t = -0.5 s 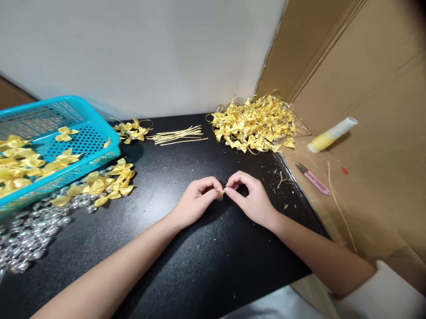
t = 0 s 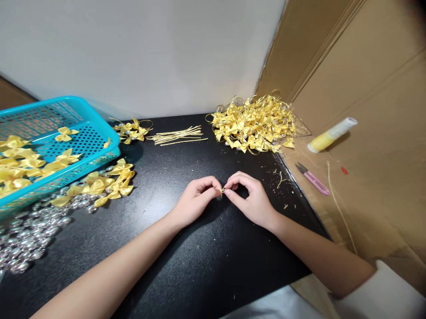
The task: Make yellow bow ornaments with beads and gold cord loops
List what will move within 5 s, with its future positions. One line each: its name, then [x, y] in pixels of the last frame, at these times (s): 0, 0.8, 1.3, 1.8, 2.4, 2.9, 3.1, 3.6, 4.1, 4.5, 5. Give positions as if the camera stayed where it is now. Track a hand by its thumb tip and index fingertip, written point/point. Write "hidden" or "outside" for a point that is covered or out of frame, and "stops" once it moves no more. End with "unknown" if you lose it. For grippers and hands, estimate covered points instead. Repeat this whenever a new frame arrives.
right hand: [227, 190]/[228, 193] [224, 192]/[224, 194] [225, 188]/[226, 194] [228, 186]/[228, 193] [226, 191]/[226, 193] [227, 187]/[227, 194] [228, 186]/[229, 192] [233, 180]/[234, 187] [231, 186]/[234, 184] [230, 188]/[232, 189] [226, 188]/[230, 192]

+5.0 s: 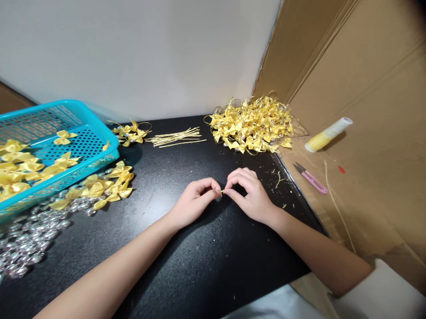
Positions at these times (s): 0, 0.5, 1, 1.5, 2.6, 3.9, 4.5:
right hand: [224, 189]/[228, 192] [228, 184]/[231, 190] [227, 190]/[231, 191] [224, 190]/[230, 192] [224, 188]/[229, 191] [226, 194]/[230, 183] [221, 200]/[224, 188]

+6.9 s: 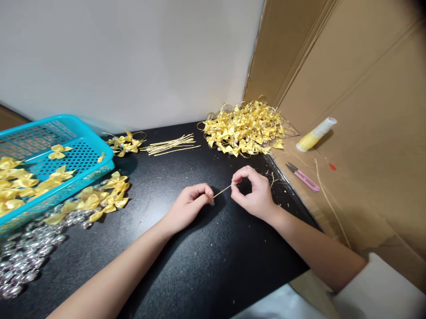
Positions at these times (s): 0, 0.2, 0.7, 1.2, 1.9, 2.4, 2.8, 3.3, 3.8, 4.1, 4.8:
pink thread snips: [303, 177] [303, 177] [303, 177] [303, 177] [303, 177] [300, 175] [300, 172] [293, 175] [294, 177] [298, 185] [288, 180]
short gold cord: [222, 191] [223, 190] [223, 181] [207, 188] [208, 192] [215, 196] [270, 170] [291, 169] [288, 167] [274, 162] [258, 178]
left hand: [209, 197]/[209, 205] [211, 198]/[210, 205] [209, 187]/[206, 201] [201, 180]/[192, 191] [204, 186]/[194, 196] [210, 186]/[202, 197] [272, 165]/[259, 173] [292, 165]/[281, 170] [290, 163]/[278, 168] [275, 156]/[263, 165] [262, 175]/[247, 187]
right hand: [235, 184]/[235, 184] [237, 183]/[236, 181] [239, 175]/[242, 170] [224, 185]/[221, 180] [229, 174]/[227, 174] [295, 174]/[295, 175] [295, 173]/[293, 172] [285, 179]/[283, 177] [290, 178]/[289, 176] [292, 180]/[285, 180] [256, 185]/[255, 179]

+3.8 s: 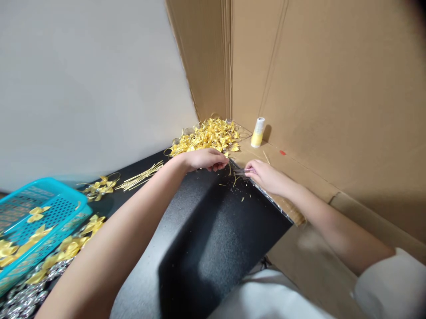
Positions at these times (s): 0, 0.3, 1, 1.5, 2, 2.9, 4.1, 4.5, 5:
pink thread snips: [246, 172] [249, 178] [219, 178] [231, 176] [254, 164] [280, 184] [281, 157] stops
short gold cord: [230, 167] [219, 166] [203, 183] [214, 182] [202, 175] [253, 189] hidden hidden hidden
left hand: [230, 163]/[222, 170] [218, 161]/[212, 171] [203, 180]/[196, 193] [212, 182]/[204, 194] [206, 173]/[198, 185] [248, 178]/[250, 192] [234, 187]/[237, 182] [235, 186]/[236, 183] [233, 189]/[236, 185]
right hand: [246, 174]/[246, 173] [246, 175]/[244, 177] [200, 189]/[205, 184] [220, 181]/[224, 186] [245, 166]/[254, 176] [258, 187]/[256, 192] [276, 159]/[276, 162] [276, 159]/[277, 163] [274, 158]/[276, 159]

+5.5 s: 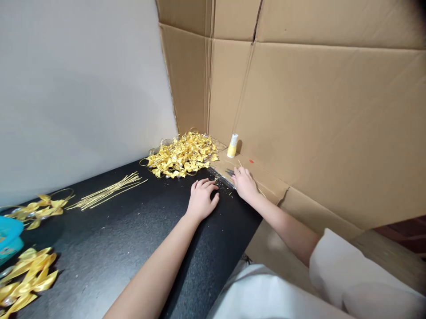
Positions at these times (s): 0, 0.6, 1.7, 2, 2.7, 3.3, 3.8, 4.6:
long gold cord: hidden hidden hidden [236, 149] [211, 159] [174, 200] [178, 201] [170, 198]
left hand: [217, 194]/[219, 191] [217, 193]/[219, 191] [217, 194]/[219, 192] [217, 191]/[219, 188] [210, 174]/[210, 194] [171, 233]/[167, 254] [174, 234]/[172, 260] [182, 247]/[198, 235]
right hand: [232, 177]/[230, 169] [244, 162]/[246, 159] [226, 143]/[228, 138] [232, 140]/[233, 140] [209, 133]/[207, 137] [172, 149]/[174, 153] [173, 148]/[176, 150] [159, 152]/[162, 155]

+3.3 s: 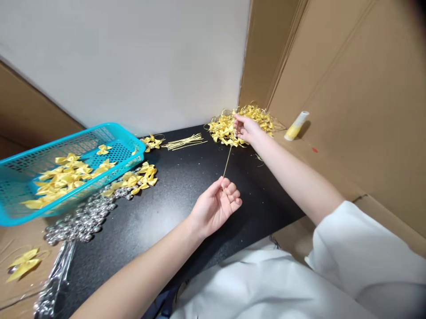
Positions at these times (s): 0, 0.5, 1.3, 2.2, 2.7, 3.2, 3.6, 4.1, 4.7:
pink thread snips: [293, 158] [293, 158] [293, 158] [293, 158] [293, 158] [294, 161] [259, 182] [245, 189] [246, 189]
long gold cord: [228, 158] [230, 160] [225, 155] [226, 156] [222, 169] stops
left hand: [223, 179]/[222, 189] [228, 180]/[226, 195] [230, 193]/[244, 190] [226, 192]/[237, 189] [224, 191]/[235, 189] [226, 194]/[239, 191] [228, 195]/[241, 193] [231, 196]/[241, 198] [231, 196]/[243, 199]
right hand: [234, 115]/[234, 119] [234, 115]/[235, 118] [222, 116]/[224, 119] [227, 123]/[226, 126] [217, 167]/[213, 161] [292, 162]/[297, 161] [266, 182]/[262, 184] [245, 193]/[245, 199] [246, 192]/[245, 200]

